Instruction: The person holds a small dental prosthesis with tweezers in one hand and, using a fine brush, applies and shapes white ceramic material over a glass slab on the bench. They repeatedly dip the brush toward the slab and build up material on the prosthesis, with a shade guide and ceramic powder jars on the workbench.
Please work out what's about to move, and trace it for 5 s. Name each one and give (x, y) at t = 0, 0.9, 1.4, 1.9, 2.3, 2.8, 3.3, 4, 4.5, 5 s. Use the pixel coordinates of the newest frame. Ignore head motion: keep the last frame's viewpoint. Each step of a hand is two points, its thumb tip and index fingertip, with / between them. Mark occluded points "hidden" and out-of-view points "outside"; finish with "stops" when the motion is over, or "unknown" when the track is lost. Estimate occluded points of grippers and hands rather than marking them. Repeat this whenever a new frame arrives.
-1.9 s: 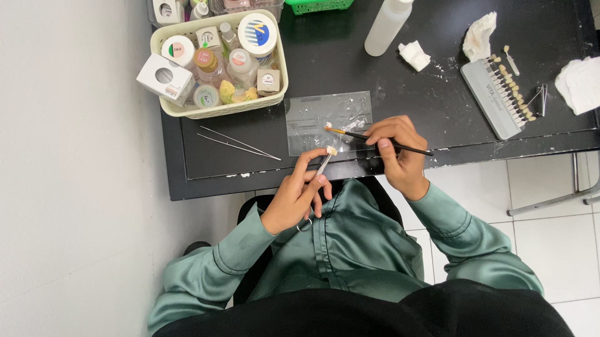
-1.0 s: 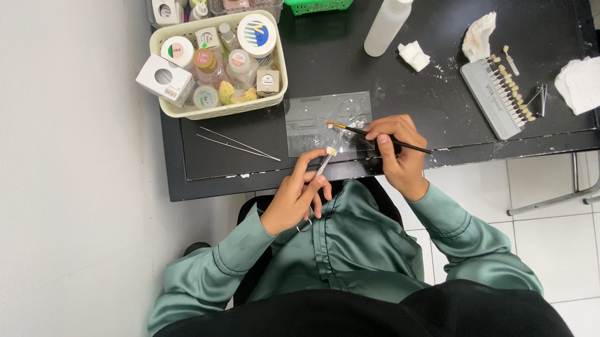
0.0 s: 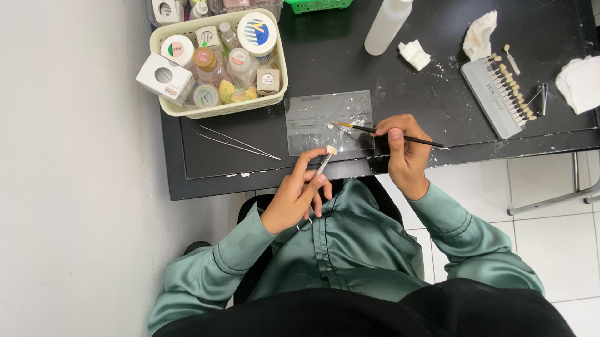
fine black-handled brush: (389, 134) (389, 138) (383, 137) (373, 132) (371, 129) (394, 121) (388, 130) stops
right hand: (393, 127)/(382, 132) (396, 130)/(385, 136) (388, 131)/(379, 135) (378, 127)/(370, 130) (376, 126)/(369, 126) (417, 109)/(401, 117) (405, 119)/(397, 123) (403, 116)/(395, 120) (404, 113)/(395, 120) (407, 111)/(396, 120)

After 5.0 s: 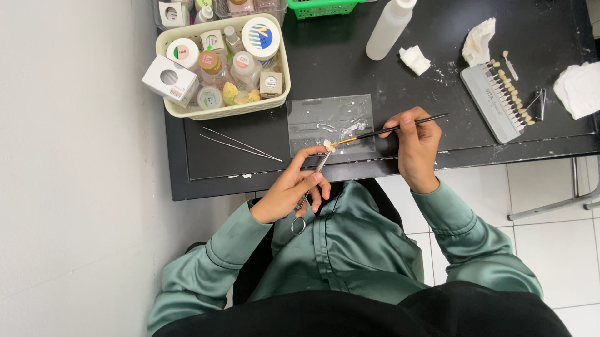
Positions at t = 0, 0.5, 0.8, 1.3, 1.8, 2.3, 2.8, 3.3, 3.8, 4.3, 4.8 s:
fine black-handled brush: (389, 129) (390, 132) (393, 132) (393, 133) (386, 136) (397, 148) (396, 150) (397, 152) stops
right hand: (407, 115)/(397, 124) (408, 117)/(396, 128) (410, 118)/(397, 128) (411, 120)/(397, 131) (382, 137)/(389, 134) (390, 145)/(403, 142) (385, 149)/(399, 144) (387, 151)/(401, 146) (387, 153)/(401, 148) stops

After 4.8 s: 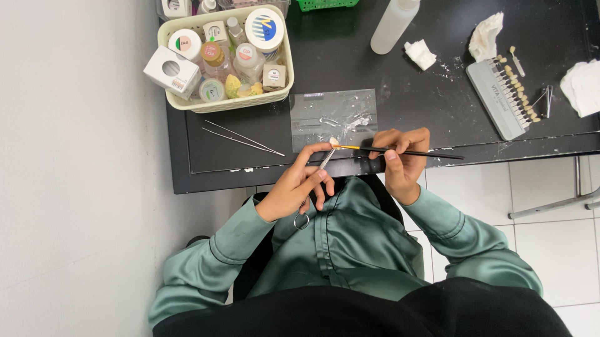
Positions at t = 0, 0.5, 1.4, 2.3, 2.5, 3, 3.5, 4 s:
right hand: (388, 150)/(401, 147) (390, 151)/(404, 147) (391, 144)/(404, 139) (391, 142)/(404, 139) (392, 143)/(404, 140) (390, 146)/(403, 142) (390, 145)/(403, 142) (394, 139)/(407, 136)

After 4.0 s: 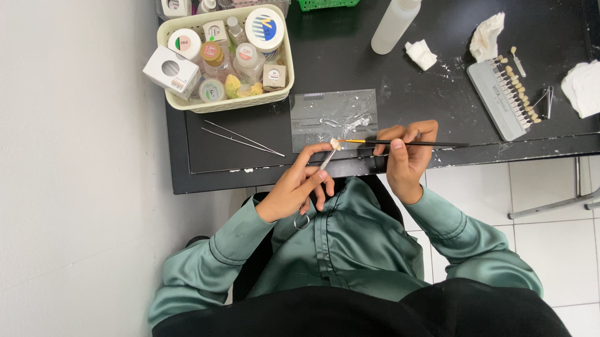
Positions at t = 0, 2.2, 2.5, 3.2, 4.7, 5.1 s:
fine black-handled brush: (405, 143) (401, 144) (400, 144) (407, 110) (375, 126) (371, 126)
right hand: (395, 139)/(408, 137) (392, 141)/(405, 138) (392, 141)/(405, 139) (399, 109)/(407, 105) (377, 124)/(372, 123) (376, 122)/(371, 120)

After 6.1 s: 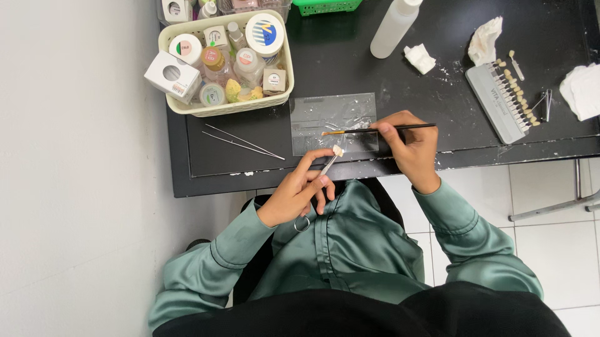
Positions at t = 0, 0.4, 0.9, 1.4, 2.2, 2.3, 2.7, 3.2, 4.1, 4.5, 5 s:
fine black-handled brush: (379, 129) (373, 136) (385, 129) (388, 128) (386, 124) (384, 126) (390, 122) (396, 122) (397, 123) (396, 124) (390, 117)
right hand: (381, 124)/(378, 126) (374, 133)/(372, 133) (388, 123)/(384, 127) (387, 122)/(385, 124) (391, 119)/(386, 123) (390, 118)/(385, 123) (397, 115)/(391, 119) (407, 113)/(395, 119) (407, 116)/(397, 119) (404, 117)/(395, 120) (400, 110)/(418, 107)

